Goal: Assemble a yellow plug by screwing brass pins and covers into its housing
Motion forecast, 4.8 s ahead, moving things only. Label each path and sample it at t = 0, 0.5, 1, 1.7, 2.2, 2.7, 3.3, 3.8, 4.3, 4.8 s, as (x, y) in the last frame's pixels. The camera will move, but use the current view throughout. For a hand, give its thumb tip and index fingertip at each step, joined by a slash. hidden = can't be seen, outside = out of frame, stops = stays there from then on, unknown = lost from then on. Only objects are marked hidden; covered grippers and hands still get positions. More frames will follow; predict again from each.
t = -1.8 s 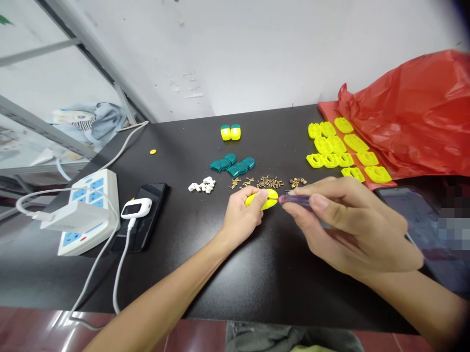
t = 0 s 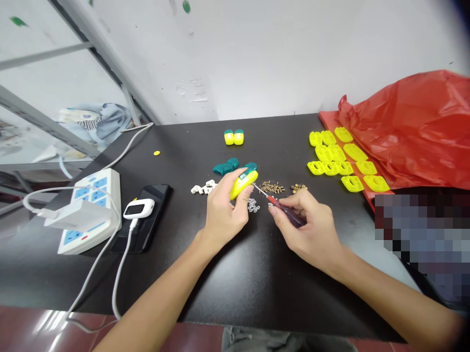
right hand: (274, 210)/(281, 213) (273, 204)/(286, 219) (271, 206)/(284, 205) (271, 205)/(283, 221) (275, 196)/(286, 203) (275, 204)/(277, 213) (272, 192)/(290, 204) (276, 199)/(289, 201) (279, 203)/(276, 212) (270, 198)/(286, 207)

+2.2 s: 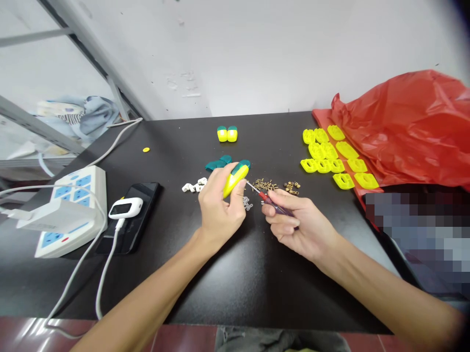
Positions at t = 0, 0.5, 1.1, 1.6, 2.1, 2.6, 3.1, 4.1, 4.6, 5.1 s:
purple and red screwdriver: (272, 203) (271, 201) (271, 203) (275, 202) (275, 204) (273, 198) (274, 199) (276, 196) (289, 181) (295, 182)
left hand: (245, 181)/(244, 168) (244, 182)/(243, 171) (244, 183)/(243, 170) (245, 182)/(243, 168) (247, 184)/(244, 173) (247, 185)/(245, 173) (246, 185)/(245, 171) (245, 180)/(242, 169) (240, 170)/(236, 167) (240, 169)/(236, 172)
right hand: (267, 194)/(279, 201) (268, 203)/(270, 211) (265, 190)/(284, 202) (268, 197)/(282, 199) (272, 201)/(268, 210) (263, 196)/(279, 206) (265, 195)/(282, 205) (281, 199)/(278, 186) (290, 190)/(292, 179) (284, 183)/(298, 176)

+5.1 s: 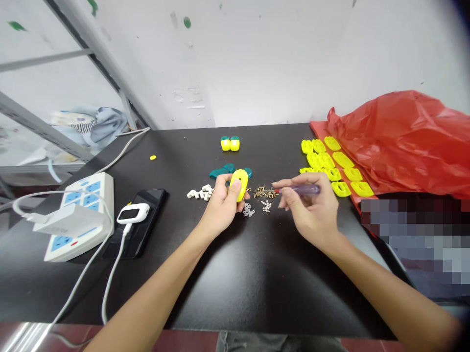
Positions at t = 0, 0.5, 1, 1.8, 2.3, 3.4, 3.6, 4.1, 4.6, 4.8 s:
yellow and green plug: (239, 184) (238, 185) (238, 188) (240, 197) (244, 202) (249, 197) (246, 195) (237, 190) (225, 183) (221, 182)
purple and red screwdriver: (294, 190) (279, 195) (277, 195) (290, 194) (282, 198) (278, 210) (277, 211) (274, 215) (269, 214) (265, 210)
left hand: (242, 177)/(239, 180) (246, 179)/(237, 183) (243, 181)/(235, 184) (246, 189)/(250, 183) (254, 194)/(255, 188) (262, 193)/(253, 181) (261, 191)/(249, 179) (250, 187)/(237, 176) (239, 183)/(222, 170) (235, 181)/(218, 168)
right hand: (283, 190)/(296, 184) (268, 198)/(274, 191) (267, 199)/(271, 192) (288, 192)/(293, 190) (282, 196)/(287, 194) (279, 222)/(278, 192) (274, 219)/(266, 209) (267, 219)/(269, 223) (261, 216)/(269, 215) (264, 216)/(267, 212)

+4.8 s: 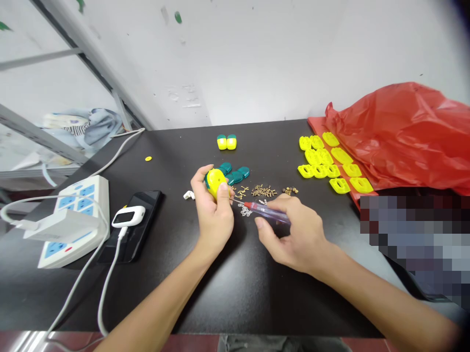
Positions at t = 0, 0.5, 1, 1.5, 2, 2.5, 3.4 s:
yellow and green plug: (217, 183) (216, 182) (222, 183) (221, 183) (225, 184) (218, 184) (276, 237)
purple and red screwdriver: (262, 210) (263, 207) (266, 210) (266, 209) (267, 209) (266, 206) (284, 176)
left hand: (231, 181)/(214, 168) (232, 182)/(213, 169) (234, 183)/(218, 169) (235, 183)/(219, 170) (237, 183)/(221, 170) (234, 185)/(216, 171) (267, 248)/(287, 230)
right hand: (261, 217)/(264, 213) (262, 210)/(266, 212) (262, 208)/(271, 219) (264, 207)/(272, 217) (263, 213)/(265, 218) (263, 197)/(270, 218) (291, 177)/(281, 170)

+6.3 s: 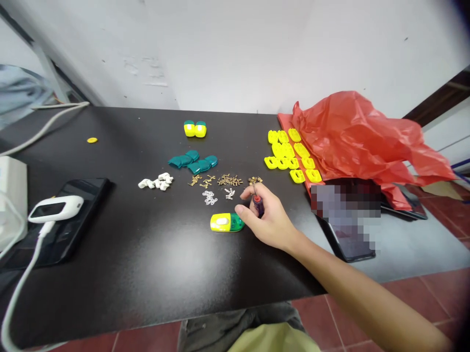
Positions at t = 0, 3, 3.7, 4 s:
yellow and green plug: (227, 222) (227, 222) (208, 184) (201, 183)
purple and red screwdriver: (258, 203) (255, 186) (262, 185) (250, 204)
right hand: (237, 209)/(243, 203) (251, 191)/(253, 185) (263, 183)/(264, 187) (244, 203)/(247, 204)

